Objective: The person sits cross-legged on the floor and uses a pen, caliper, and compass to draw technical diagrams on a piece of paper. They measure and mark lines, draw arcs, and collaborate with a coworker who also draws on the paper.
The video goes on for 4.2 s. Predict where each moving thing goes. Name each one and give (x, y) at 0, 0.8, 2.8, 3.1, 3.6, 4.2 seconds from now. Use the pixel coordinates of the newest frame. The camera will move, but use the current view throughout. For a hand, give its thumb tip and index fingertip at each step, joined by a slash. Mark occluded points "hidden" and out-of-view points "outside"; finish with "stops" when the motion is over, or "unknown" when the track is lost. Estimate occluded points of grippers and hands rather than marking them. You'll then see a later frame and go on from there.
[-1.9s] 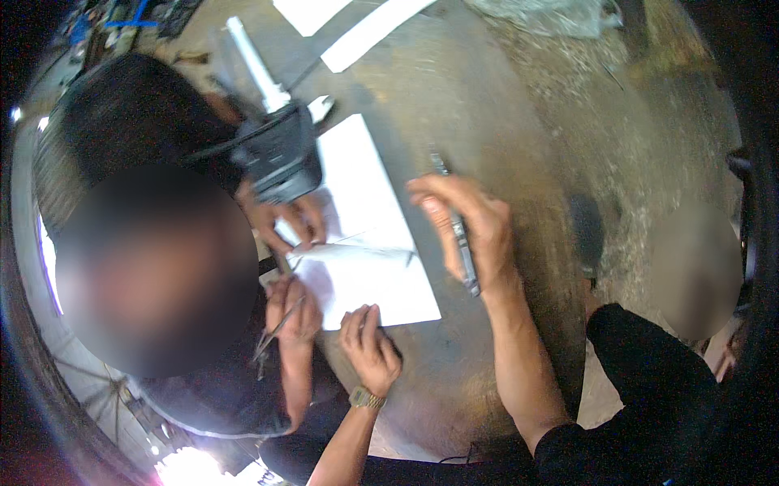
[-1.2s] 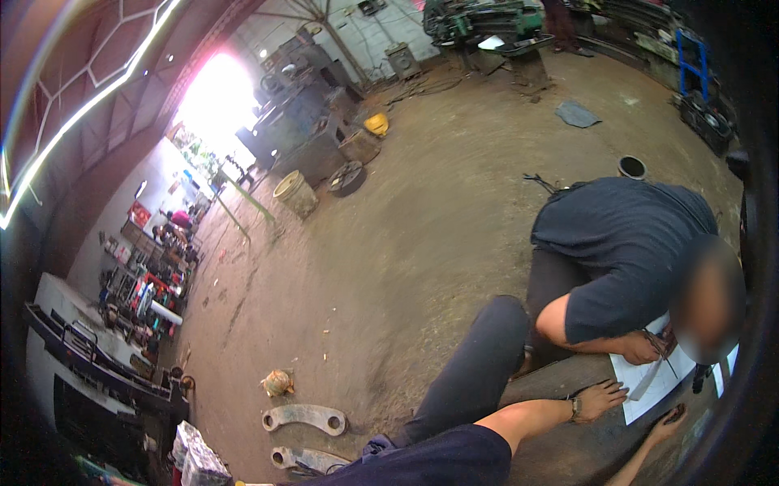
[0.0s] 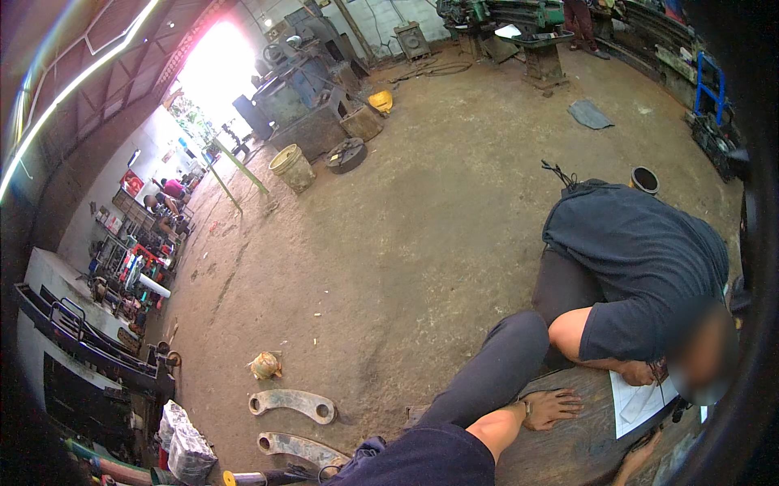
black pen: (644, 439) (632, 431) (635, 430) (636, 431) (640, 437) (659, 425)
left hand: (552, 426)/(577, 416) (537, 414)/(561, 406) (532, 409)/(556, 402) (538, 409)/(559, 402) (597, 404)/(618, 396) (600, 403)/(623, 401)
right hand: (649, 437)/(661, 428) (635, 429)/(647, 420) (636, 427)/(647, 420) (639, 427)/(648, 419) (648, 428)/(656, 420) (653, 415)/(656, 414)

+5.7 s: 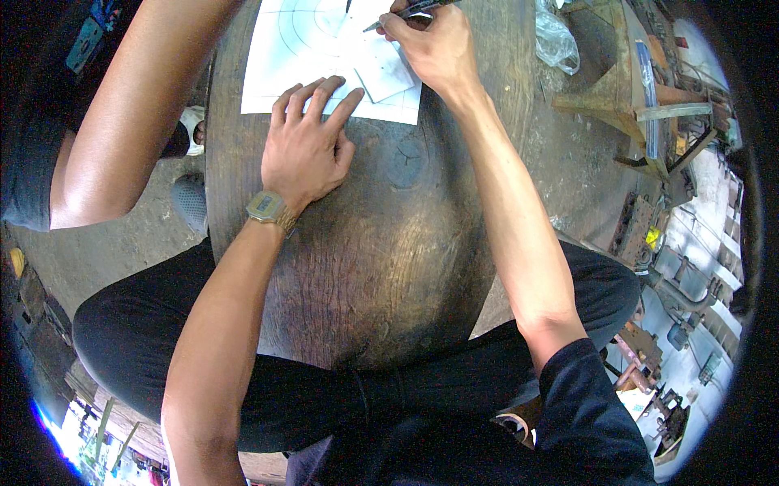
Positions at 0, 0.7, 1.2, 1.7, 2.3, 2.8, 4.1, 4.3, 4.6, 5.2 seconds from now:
black pen: (411, 11) (411, 11) (391, 12) (377, 10) (364, 5) (383, 3) outside outside outside (389, 10)
short clear plastic ruler: (371, 63) (371, 63) (371, 63) (346, 67) (323, 59) (342, 65) stops
left hand: (336, 132)/(360, 89) (336, 133)/(359, 88) (337, 133)/(360, 88) (327, 127)/(329, 100) (303, 127)/(313, 100) (297, 125)/(297, 93) (306, 126)/(306, 93) stops
right hand: (388, 17)/(400, 19) (388, 18)/(400, 20) (377, 18)/(389, 16) (364, 17)/(378, 18) (341, 16)/(355, 16) (360, 17)/(377, 23) (385, 3)/(405, 11) (385, 3)/(406, 9) (384, 5)/(405, 9) (375, 9)/(392, 8)

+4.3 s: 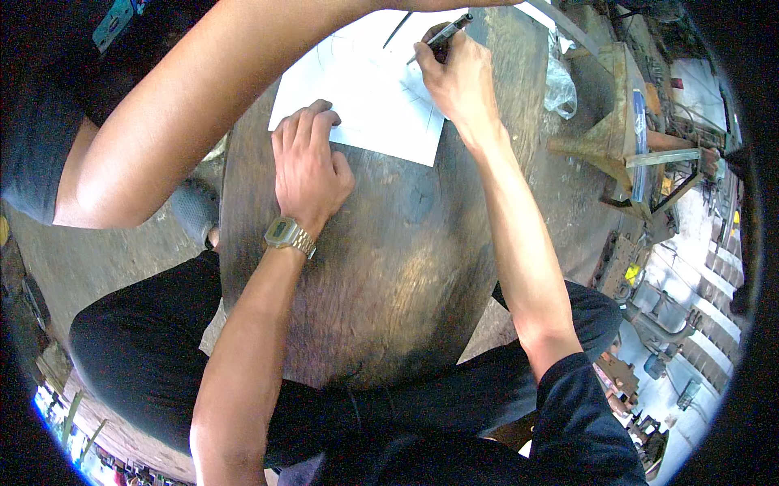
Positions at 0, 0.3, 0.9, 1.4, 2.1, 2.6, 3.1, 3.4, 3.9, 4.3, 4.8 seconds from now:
black pen: (442, 36) (441, 38) (423, 51) (399, 62) (421, 68) (436, 73) (456, 76) (457, 76) (459, 71) (420, 39) (421, 34)
short clear plastic ruler: (375, 100) (375, 100) (375, 100) (351, 102) (372, 97) (394, 93) hidden hidden hidden hidden hidden
left hand: (327, 152)/(333, 121) (327, 152)/(333, 121) (327, 153)/(337, 119) (323, 152)/(325, 117) (363, 90)/(356, 78) (397, 41)/(392, 12) (437, 38)/(450, 3) (438, 38)/(457, 5) (434, 26)/outside (439, 19)/outside (419, 10)/outside
right hand: (421, 44)/(438, 52) (419, 45)/(437, 51) (411, 48)/(426, 49) (385, 55)/(397, 58) (372, 58)/(382, 58) (407, 70)/(420, 60) (439, 72)/(444, 67) (442, 70)/(446, 65) (443, 63)/(443, 57) (400, 29)/(401, 14) (381, 13)/(389, 2)

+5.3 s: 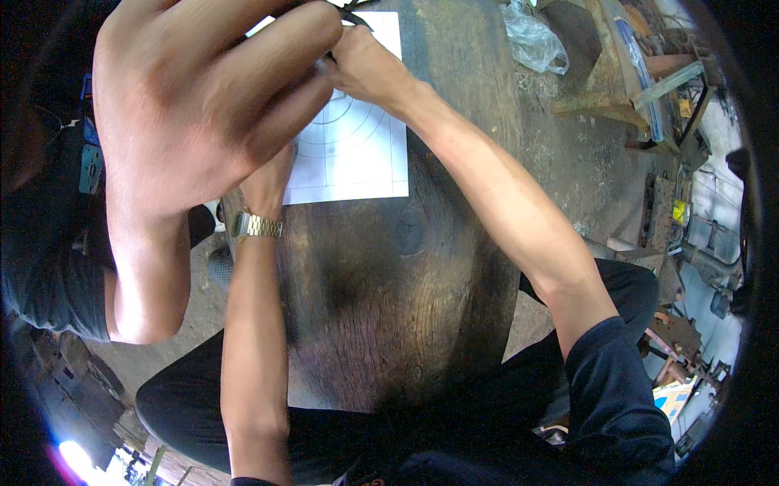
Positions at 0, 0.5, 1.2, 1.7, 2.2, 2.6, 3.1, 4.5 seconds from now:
black pen: (351, 59) (351, 54) (368, 66) (369, 86) (359, 98) (368, 91) (371, 90) (453, 120)
left hand: (274, 113)/(282, 59) (293, 107)/(299, 57) (313, 95)/(316, 45) (319, 96)/(318, 47) (327, 91)/(319, 42) (348, 55)/(341, 11) (365, 53)/(354, 9) (268, 168)/(264, 148)
right hand: (304, 59)/(315, 51) (324, 56)/(336, 43) (343, 65)/(358, 59) (346, 83)/(360, 75) (339, 99)/(352, 91) (346, 86)/(358, 79) (347, 78)/(361, 70) (439, 126)/(438, 131)

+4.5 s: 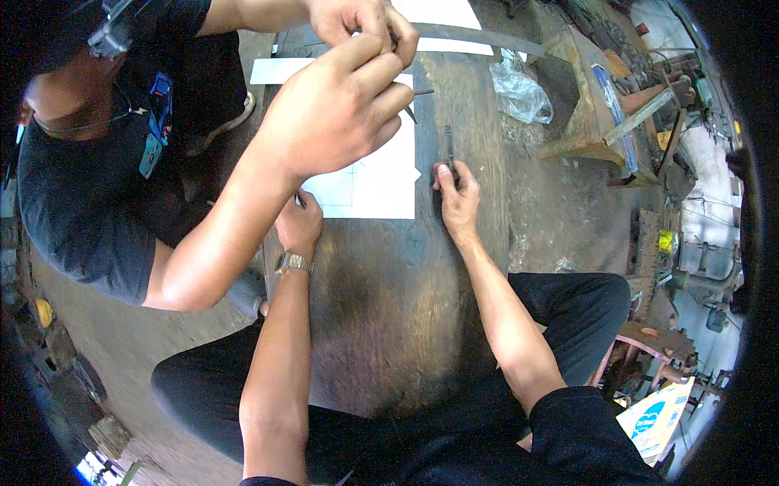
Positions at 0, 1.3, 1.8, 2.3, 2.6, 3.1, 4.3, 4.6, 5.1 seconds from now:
short clear plastic ruler: (392, 168) (390, 167) (458, 72) stops
left hand: (302, 190)/(300, 173) (295, 193)/(294, 177) (299, 203)/(294, 193) (299, 194)/(298, 184) (298, 197)/(300, 180) (299, 198)/(300, 181) (301, 188)/(297, 172) (304, 209)/(301, 192) (321, 327)/(308, 301)
right hand: (440, 166)/(439, 170) (444, 157)/(413, 166) (452, 151)/(450, 138) (445, 168)/(435, 140) stops

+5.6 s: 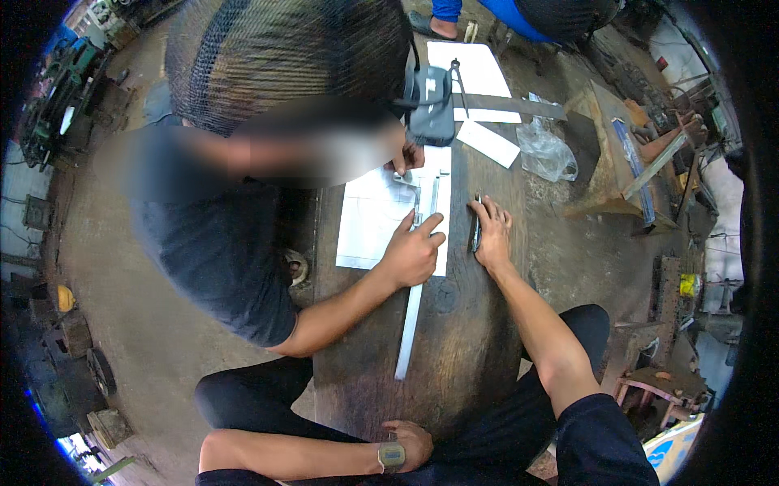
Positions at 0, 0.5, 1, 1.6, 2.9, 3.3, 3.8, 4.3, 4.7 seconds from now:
left hand: (410, 453)/(405, 445) (427, 449)/(423, 446) (431, 450)/(427, 447) (424, 453)/(418, 449) (425, 451)/(421, 442) (425, 459)/(423, 446) (421, 453)/(418, 441) (418, 450)/(415, 437) (423, 458)/(420, 444)
right hand: (478, 229)/(473, 203) (483, 227)/(476, 203) (483, 228)/(475, 203) (479, 226)/(475, 203) (486, 226)/(477, 199) (490, 224)/(479, 197) stops

